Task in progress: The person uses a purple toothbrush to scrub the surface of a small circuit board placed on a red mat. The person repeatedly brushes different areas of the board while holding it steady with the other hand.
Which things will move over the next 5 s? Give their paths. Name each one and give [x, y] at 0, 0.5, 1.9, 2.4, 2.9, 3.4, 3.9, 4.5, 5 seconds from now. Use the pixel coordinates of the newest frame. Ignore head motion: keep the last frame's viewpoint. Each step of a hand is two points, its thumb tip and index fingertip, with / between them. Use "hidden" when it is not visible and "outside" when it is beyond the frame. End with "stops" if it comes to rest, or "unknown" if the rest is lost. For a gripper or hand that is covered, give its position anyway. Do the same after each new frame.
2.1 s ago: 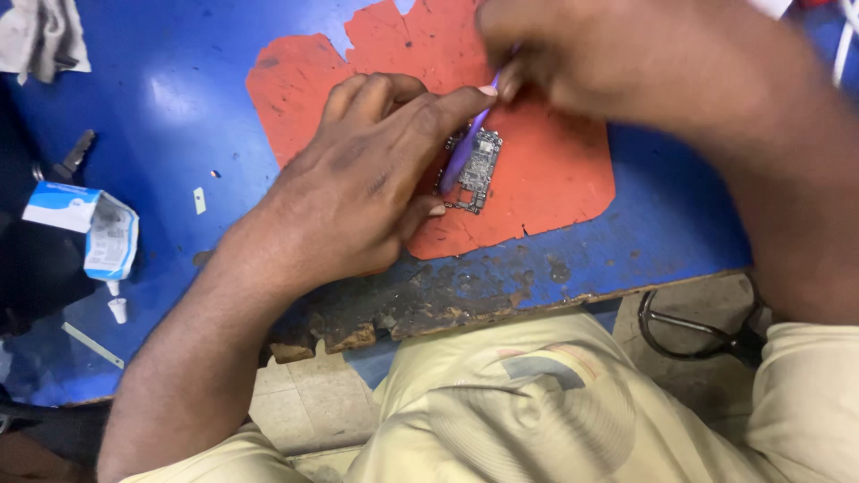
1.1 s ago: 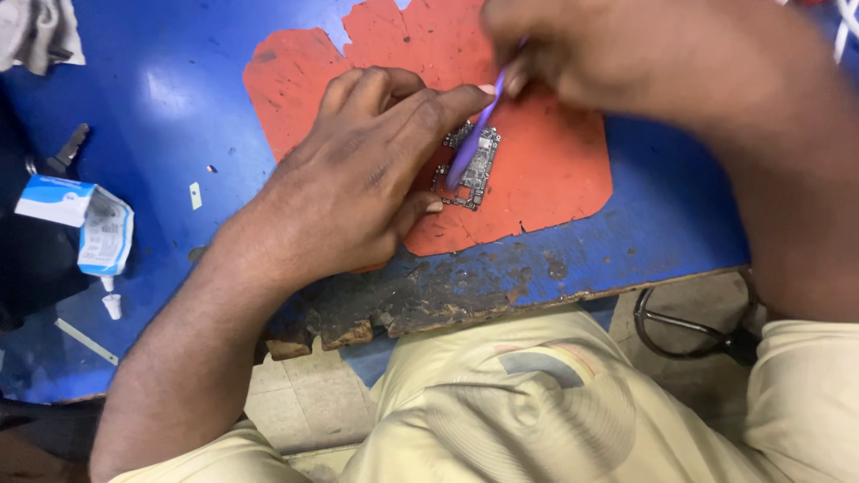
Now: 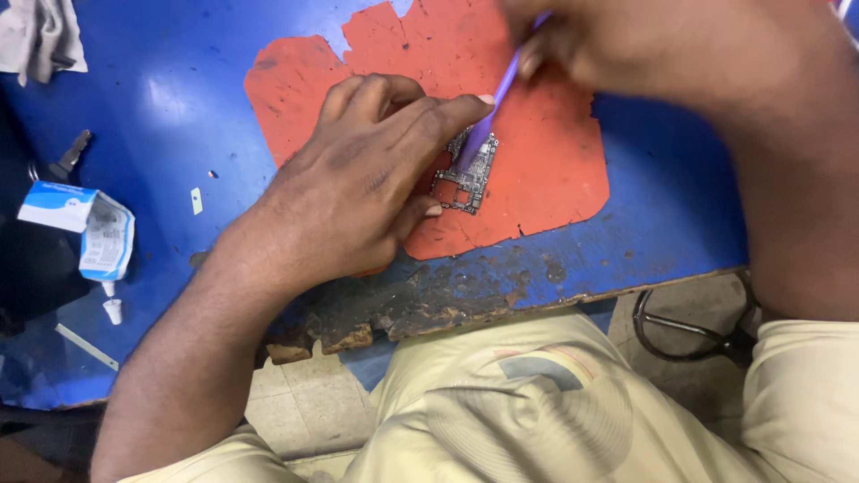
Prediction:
purple toothbrush: [506, 83] hidden [494, 127] [525, 74] [493, 136] [526, 89] [490, 129] stops
left hand: [431, 203]/[475, 104] [425, 201]/[475, 103] [429, 194]/[485, 101] [433, 196]/[483, 101] [440, 205]/[484, 104] [430, 210]/[467, 147] [441, 209]/[463, 161] [442, 205]/[467, 152] [438, 203]/[482, 109]

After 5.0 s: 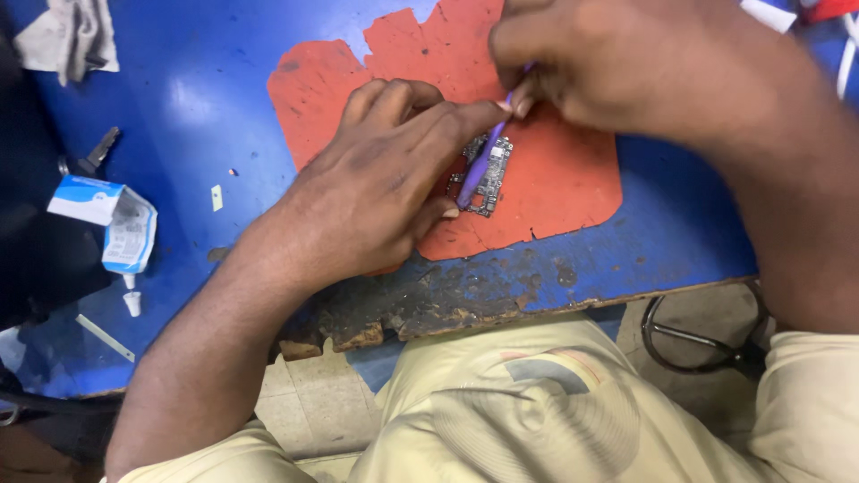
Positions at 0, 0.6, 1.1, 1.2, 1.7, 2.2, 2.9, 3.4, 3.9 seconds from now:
purple toothbrush: [498, 130] [492, 121] [511, 89] [518, 77] [494, 124] [505, 111] [521, 93] [499, 129] hidden
left hand: [448, 203]/[494, 112] [451, 204]/[503, 84] [460, 199]/[501, 82] [457, 199]/[503, 84] [451, 208]/[500, 88] [455, 202]/[501, 87] [446, 209]/[507, 94] stops
right hand: [554, 72]/[537, 69] [554, 67]/[544, 53] [541, 59]/[537, 45] [545, 49]/[540, 36] [546, 77]/[541, 64] unknown

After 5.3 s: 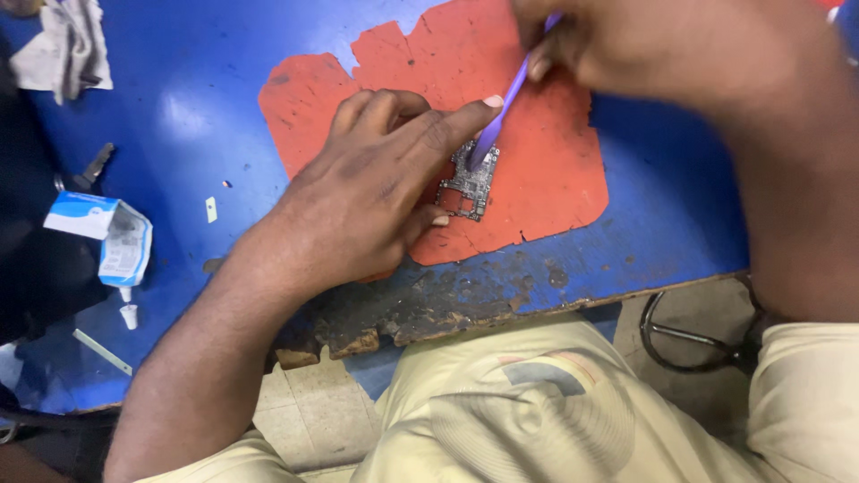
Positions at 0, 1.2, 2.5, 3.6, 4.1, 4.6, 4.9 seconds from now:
purple toothbrush: hidden [493, 133] [509, 96] [492, 125] [498, 127] [514, 104] [524, 91]

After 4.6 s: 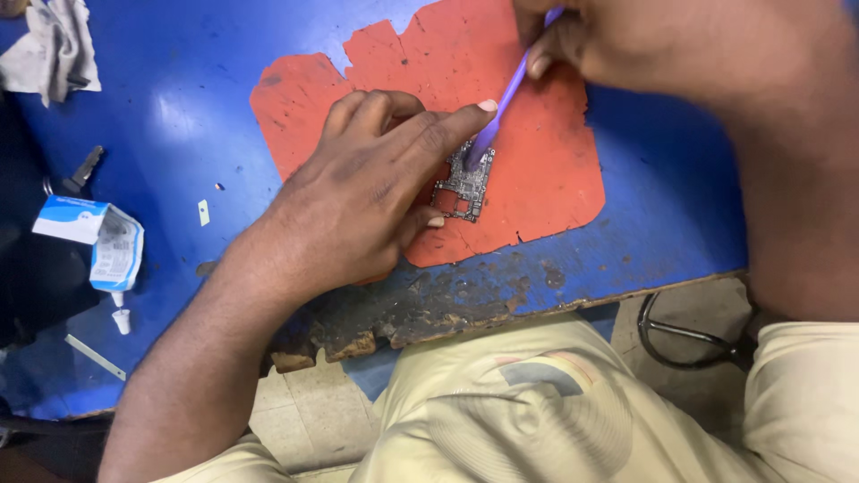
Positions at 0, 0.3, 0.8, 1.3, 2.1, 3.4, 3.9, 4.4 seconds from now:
purple toothbrush: [505, 100] [514, 87] [496, 117] [496, 117] [486, 126] [494, 90] [481, 128] [500, 81]
left hand: [435, 202]/[478, 108] [424, 204]/[478, 109] [436, 214]/[479, 114] [436, 217]/[478, 116] [438, 209]/[477, 109] [436, 217]/[474, 92] [435, 220]/[478, 95] [438, 220]/[480, 95]

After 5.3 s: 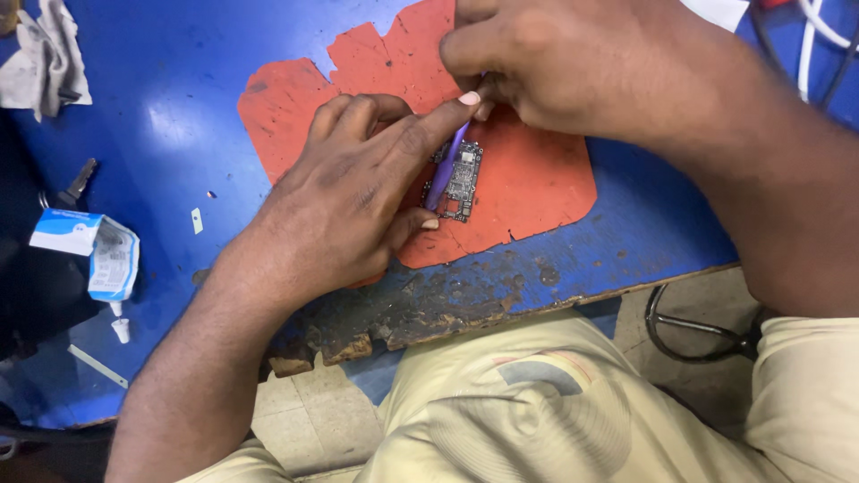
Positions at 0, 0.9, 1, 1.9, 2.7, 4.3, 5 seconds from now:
purple toothbrush: [462, 131] [479, 102] [479, 101] hidden [466, 133] hidden [488, 85]
left hand: [426, 227]/[466, 97] [430, 225]/[461, 102] [429, 225]/[460, 103] [426, 226]/[459, 102] [428, 229]/[461, 108] [428, 207]/[461, 104] [426, 206]/[459, 107]

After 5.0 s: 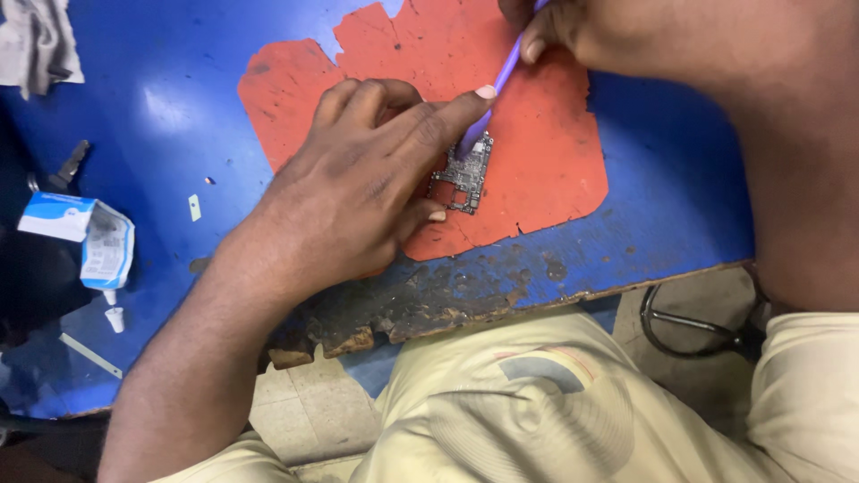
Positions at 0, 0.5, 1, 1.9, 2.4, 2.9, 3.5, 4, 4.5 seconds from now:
purple toothbrush: [505, 75] [477, 126] [477, 126] [479, 127] [477, 125] [474, 123] [484, 102] [481, 114] [496, 86]
right hand: [539, 59]/[523, 49] [540, 69]/[515, 67] unknown

